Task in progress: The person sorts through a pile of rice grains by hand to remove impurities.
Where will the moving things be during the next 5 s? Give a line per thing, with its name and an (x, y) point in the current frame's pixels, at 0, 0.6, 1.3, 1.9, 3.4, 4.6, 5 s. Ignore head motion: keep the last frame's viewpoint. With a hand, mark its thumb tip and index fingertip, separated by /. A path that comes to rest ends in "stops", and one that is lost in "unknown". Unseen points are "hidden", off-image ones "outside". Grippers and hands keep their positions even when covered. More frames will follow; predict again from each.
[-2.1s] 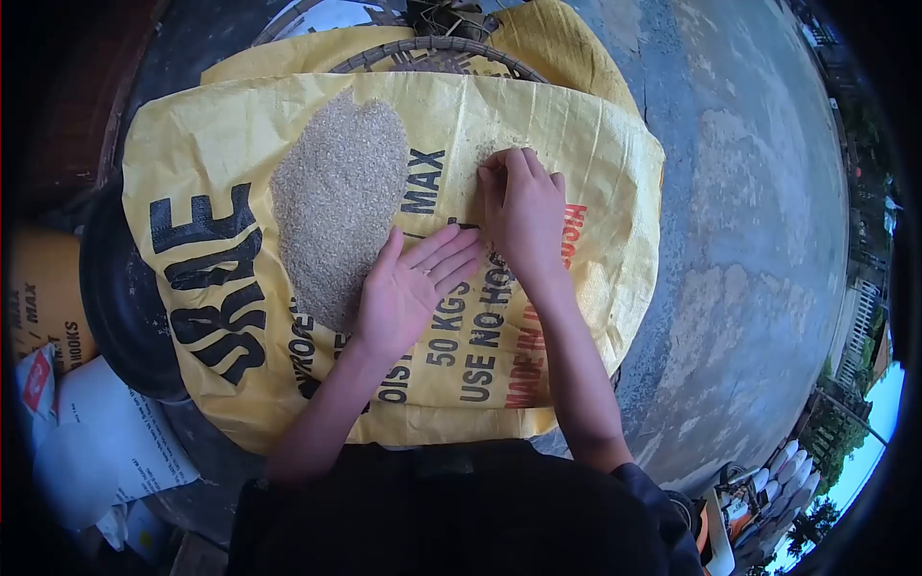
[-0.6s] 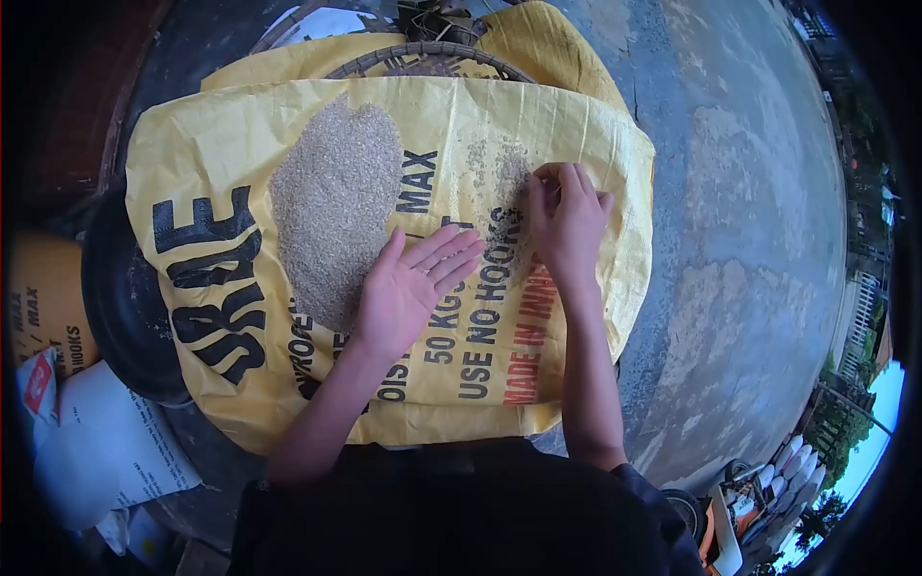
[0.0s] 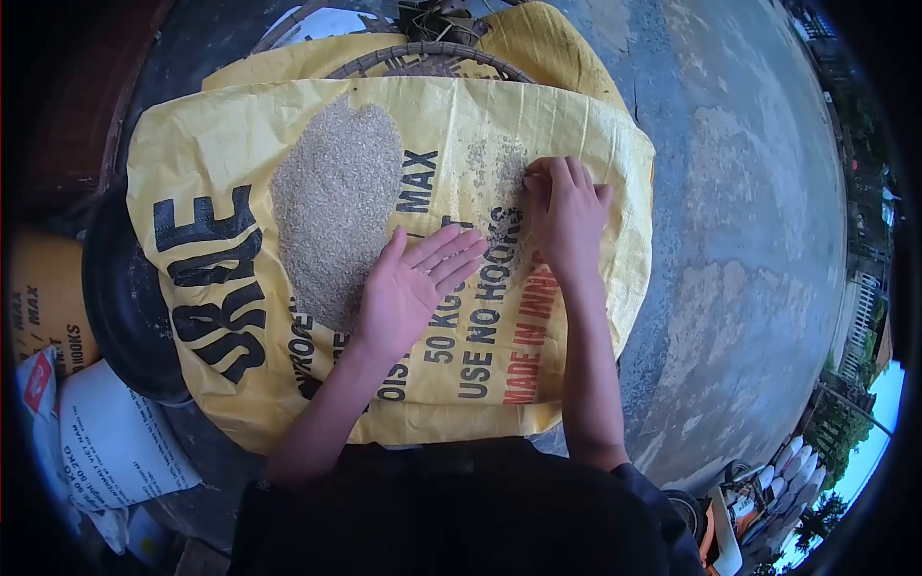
left hand: (397, 227)/(460, 229) (405, 238)/(465, 238) (409, 287)/(469, 293) (405, 307)/(463, 316) (405, 331)/(458, 345) (423, 335)/(468, 346) (415, 322)/(468, 336)
right hand: (534, 177)/(539, 174) (501, 252)/(507, 247) (519, 199)/(522, 192) (520, 196)/(522, 192) (450, 370)/(462, 368) (483, 335)/(488, 329) (499, 308)/(504, 303)

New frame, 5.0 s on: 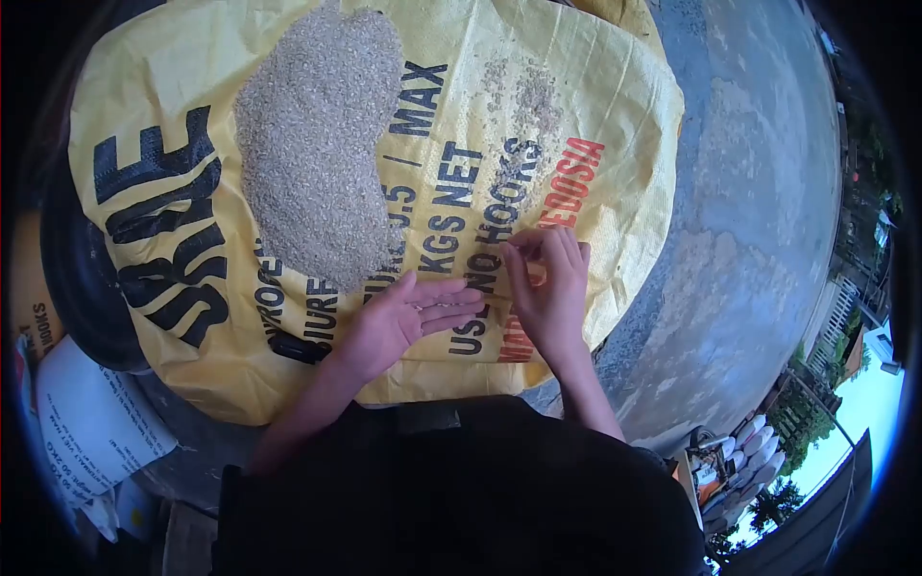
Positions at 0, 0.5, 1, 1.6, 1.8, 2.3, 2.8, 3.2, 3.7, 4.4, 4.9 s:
left hand: (405, 267)/(467, 285) (384, 266)/(450, 288) (430, 201)/(499, 251) (542, 164)/(565, 201) (547, 178)/(561, 208) (455, 237)/(405, 292) (56, 274)/(63, 333) (95, 288)/(94, 270) (172, 342)/(139, 309) (137, 362)/(125, 339) (286, 292)/(301, 273)
right hand: (506, 255)/(514, 250) (539, 228)/(556, 207) (582, 201)/(650, 198) (589, 208)/(654, 200) (618, 219)/(653, 205) (645, 270)/(677, 239) (630, 164)/(651, 158) (627, 150)/(622, 142) (626, 148)/(620, 141) (622, 159)/(616, 156) (592, 171)/(618, 161)

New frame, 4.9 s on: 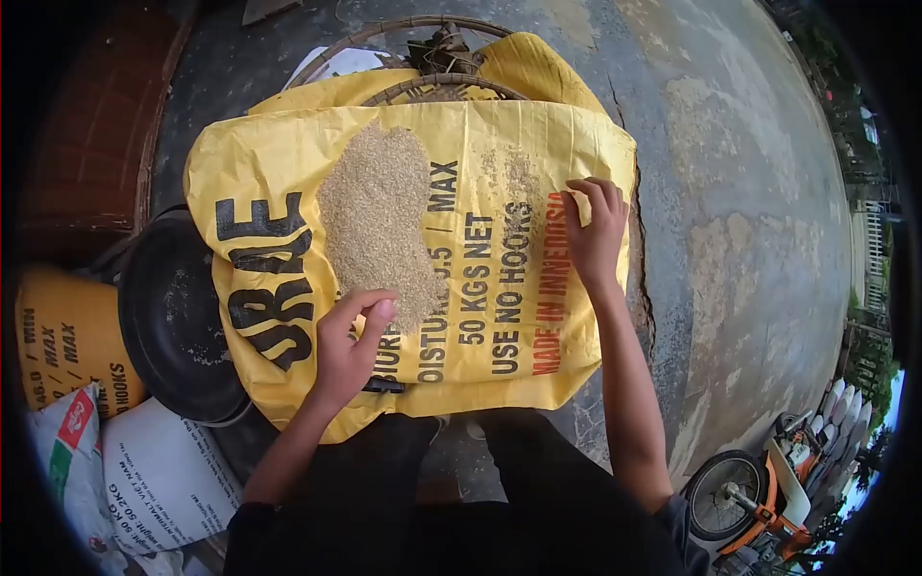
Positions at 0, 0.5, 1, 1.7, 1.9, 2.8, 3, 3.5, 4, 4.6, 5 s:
left hand: (384, 306)/(391, 297) (458, 306)/(499, 321) (442, 294)/(488, 306) (449, 299)/(492, 313) unknown
right hand: (566, 197)/(580, 183) (527, 182)/(530, 176) (508, 254)/(514, 248) (542, 231)/(547, 226) (537, 220)/(547, 216) (480, 317)/(493, 311) (507, 248)/(516, 245) (513, 227)/(520, 222) (511, 239)/(517, 236) (494, 295)/(498, 290) (507, 240)/(516, 236)

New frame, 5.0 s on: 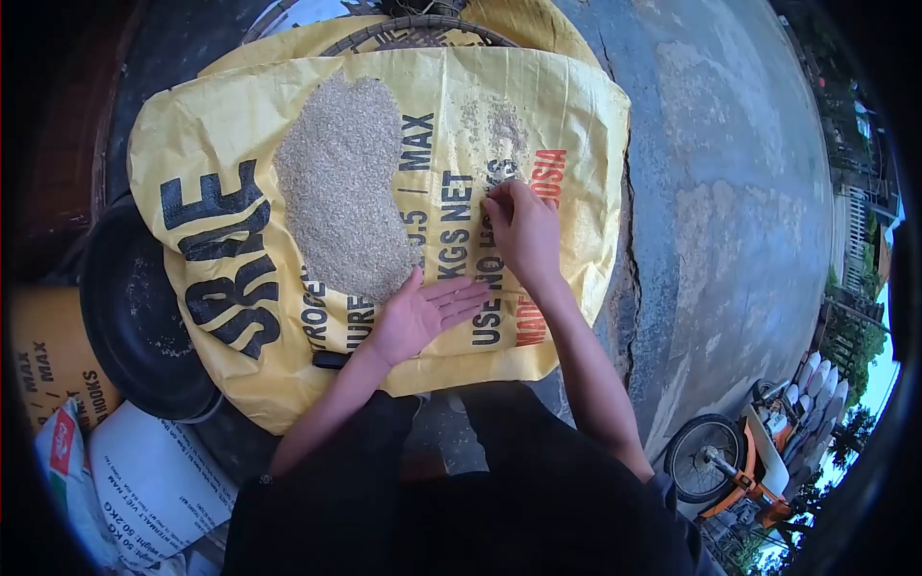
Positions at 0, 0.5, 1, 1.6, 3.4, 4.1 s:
right hand: (490, 201)/(500, 196) (483, 233)/(491, 232) (496, 220)/(502, 210) (497, 216)/(501, 211) (512, 122)/(514, 116) (494, 237)/(501, 237)

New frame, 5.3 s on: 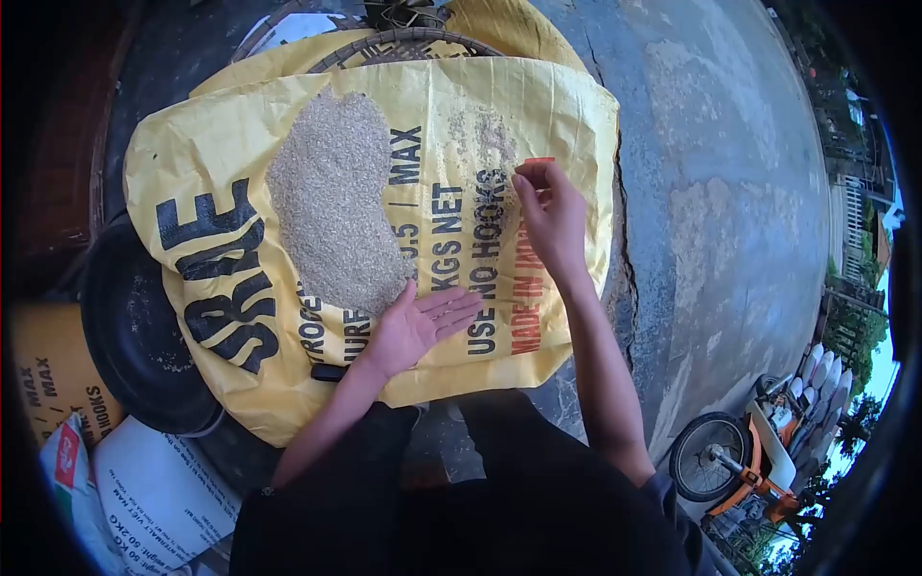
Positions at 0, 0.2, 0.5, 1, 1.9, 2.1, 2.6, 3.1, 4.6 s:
right hand: (517, 178)/(520, 171) (507, 163)/(524, 137) (449, 238)/(460, 182) (415, 338)/(404, 284) (470, 295)/(476, 259) (580, 245)/(609, 224) (613, 244)/(587, 243) (616, 249)/(623, 251) (456, 254)/(463, 251)

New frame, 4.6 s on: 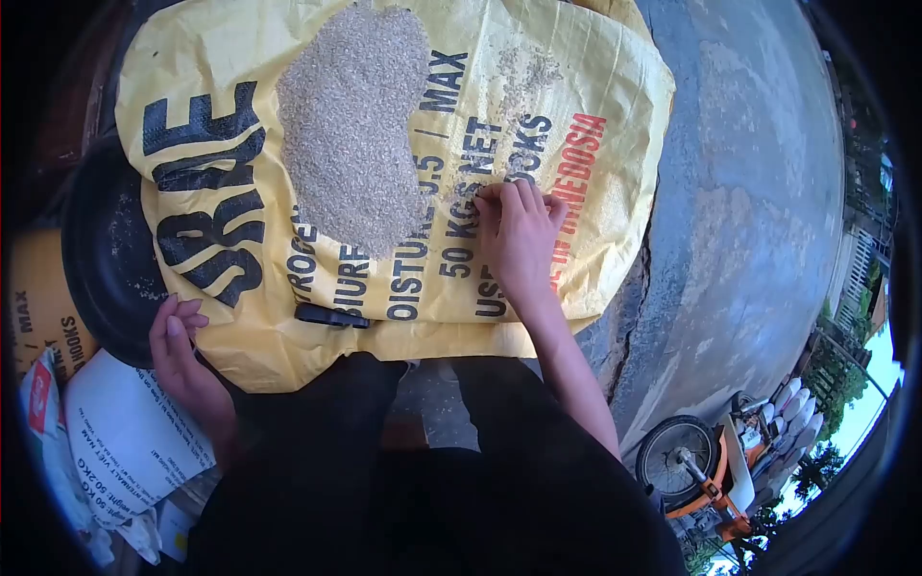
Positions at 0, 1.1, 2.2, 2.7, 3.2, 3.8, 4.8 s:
yellow woven urea sack with black and red print: (395, 161) (395, 161) (412, 164) (419, 158) (426, 163) (410, 163) (393, 144)
left hand: (170, 321)/(175, 295) (295, 293)/(308, 271) (294, 282)/(304, 264) (359, 280)/(357, 240) (361, 279)/(356, 244) (343, 280)/(341, 251) (172, 245)/(172, 255)
right hand: (483, 199)/(491, 197) (689, 257)/(680, 261) (689, 268)/(698, 240) (675, 328)/(689, 261) (715, 341)/(703, 262) (695, 225)/(687, 208) (658, 223)/(683, 225)

